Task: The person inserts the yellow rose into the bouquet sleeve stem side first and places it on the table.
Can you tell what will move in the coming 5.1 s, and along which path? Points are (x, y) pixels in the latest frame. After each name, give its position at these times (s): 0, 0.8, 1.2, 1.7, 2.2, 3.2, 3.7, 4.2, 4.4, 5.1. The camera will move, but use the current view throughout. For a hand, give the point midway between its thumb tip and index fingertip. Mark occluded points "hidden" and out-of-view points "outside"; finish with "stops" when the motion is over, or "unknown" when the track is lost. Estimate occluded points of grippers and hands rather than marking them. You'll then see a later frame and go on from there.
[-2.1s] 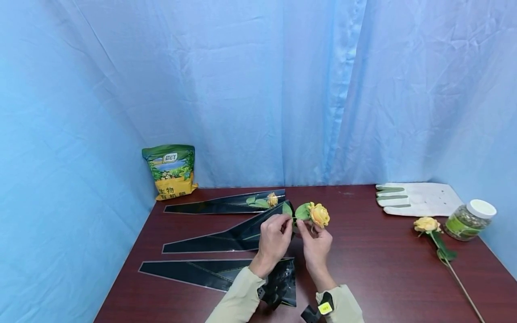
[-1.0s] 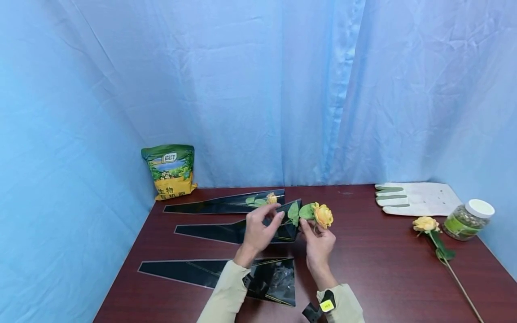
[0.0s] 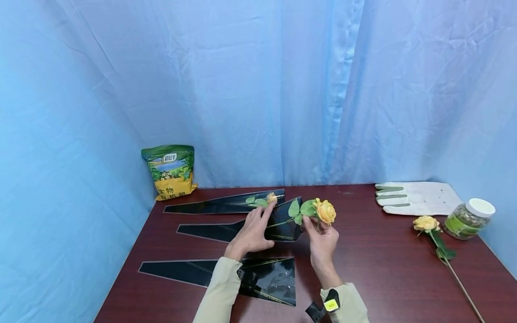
yellow rose: (299, 215) (303, 214) (301, 214) (300, 215) (298, 216) (289, 218) (287, 222) (287, 225) stops
right hand: (309, 215) (316, 211) (314, 211) (312, 212) (311, 213) (315, 207) (319, 214) (318, 217) stops

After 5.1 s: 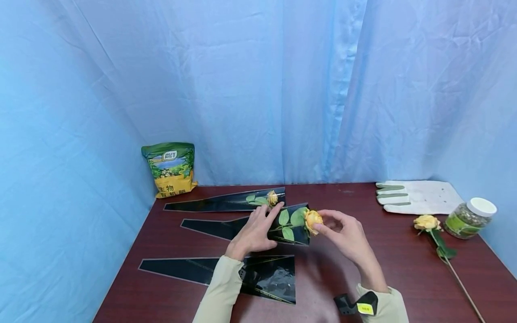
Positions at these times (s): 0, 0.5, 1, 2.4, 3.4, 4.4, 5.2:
yellow rose: (288, 225) (285, 226) (283, 226) (278, 227) (275, 226) (271, 222) (268, 222)
black bouquet sleeve: (242, 226) (240, 227) (240, 225) (241, 224) (241, 223) (235, 224) (230, 227)
left hand: (285, 221) (284, 221) (284, 221) (284, 222) (284, 221) (279, 219) (273, 221)
right hand: (319, 219) (317, 220) (315, 221) (309, 224) (308, 224) (299, 221) (291, 227)

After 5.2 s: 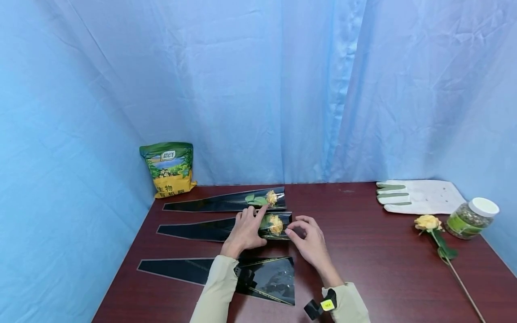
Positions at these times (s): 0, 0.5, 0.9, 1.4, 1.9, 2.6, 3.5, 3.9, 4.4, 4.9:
yellow rose: (266, 223) (263, 224) (261, 225) (251, 226) stops
black bouquet sleeve: (205, 272) (205, 272) (205, 272) (205, 272) (205, 272) (205, 272) (215, 276) (217, 275) (213, 279) (221, 280)
left hand: (272, 221) (269, 220) (269, 222) (268, 225) (267, 226) (263, 216) (276, 275) (277, 284) unknown
right hand: (290, 228) (288, 231) (287, 232) (286, 230) (296, 225) (301, 248) (294, 280) (294, 277) (293, 264) (303, 247)

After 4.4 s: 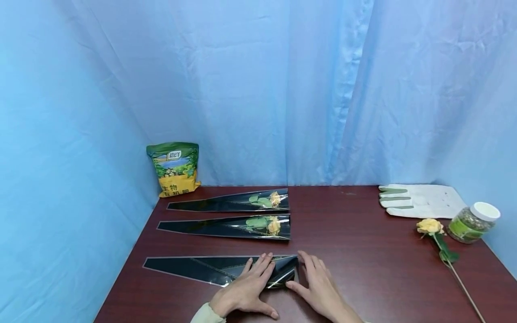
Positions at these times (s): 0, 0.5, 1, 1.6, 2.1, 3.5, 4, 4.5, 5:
black bouquet sleeve: (225, 270) (233, 271) (237, 271) (225, 270) (226, 270) (226, 267) (225, 268) (224, 272) (223, 276)
right hand: (296, 264) (306, 248) (312, 240) (305, 238) (300, 245) (295, 254) (299, 257) (303, 258) (304, 260)

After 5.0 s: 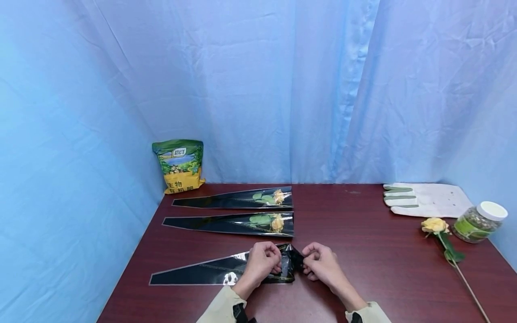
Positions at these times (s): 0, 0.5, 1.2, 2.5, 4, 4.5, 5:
right hand: (307, 257) (309, 254) (307, 253) (435, 248) unknown

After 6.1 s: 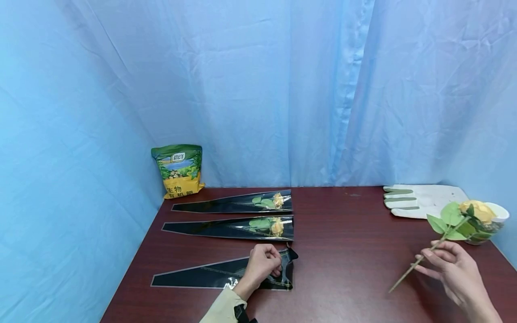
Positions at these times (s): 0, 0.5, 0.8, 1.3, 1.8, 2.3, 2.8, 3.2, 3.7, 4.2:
yellow rose: (437, 243) (423, 232) (414, 226) (394, 223) (375, 222) (348, 228) (339, 233) (336, 236) (340, 236) (335, 238)
left hand: (285, 259) (284, 259) (285, 259) (285, 259) (284, 260) (285, 259) (284, 258) (284, 254) (292, 249) (298, 246)
right hand: (429, 246) (412, 235) (403, 228) (384, 223) (364, 223) (340, 227) (333, 231) (329, 234) (331, 235) (327, 237)

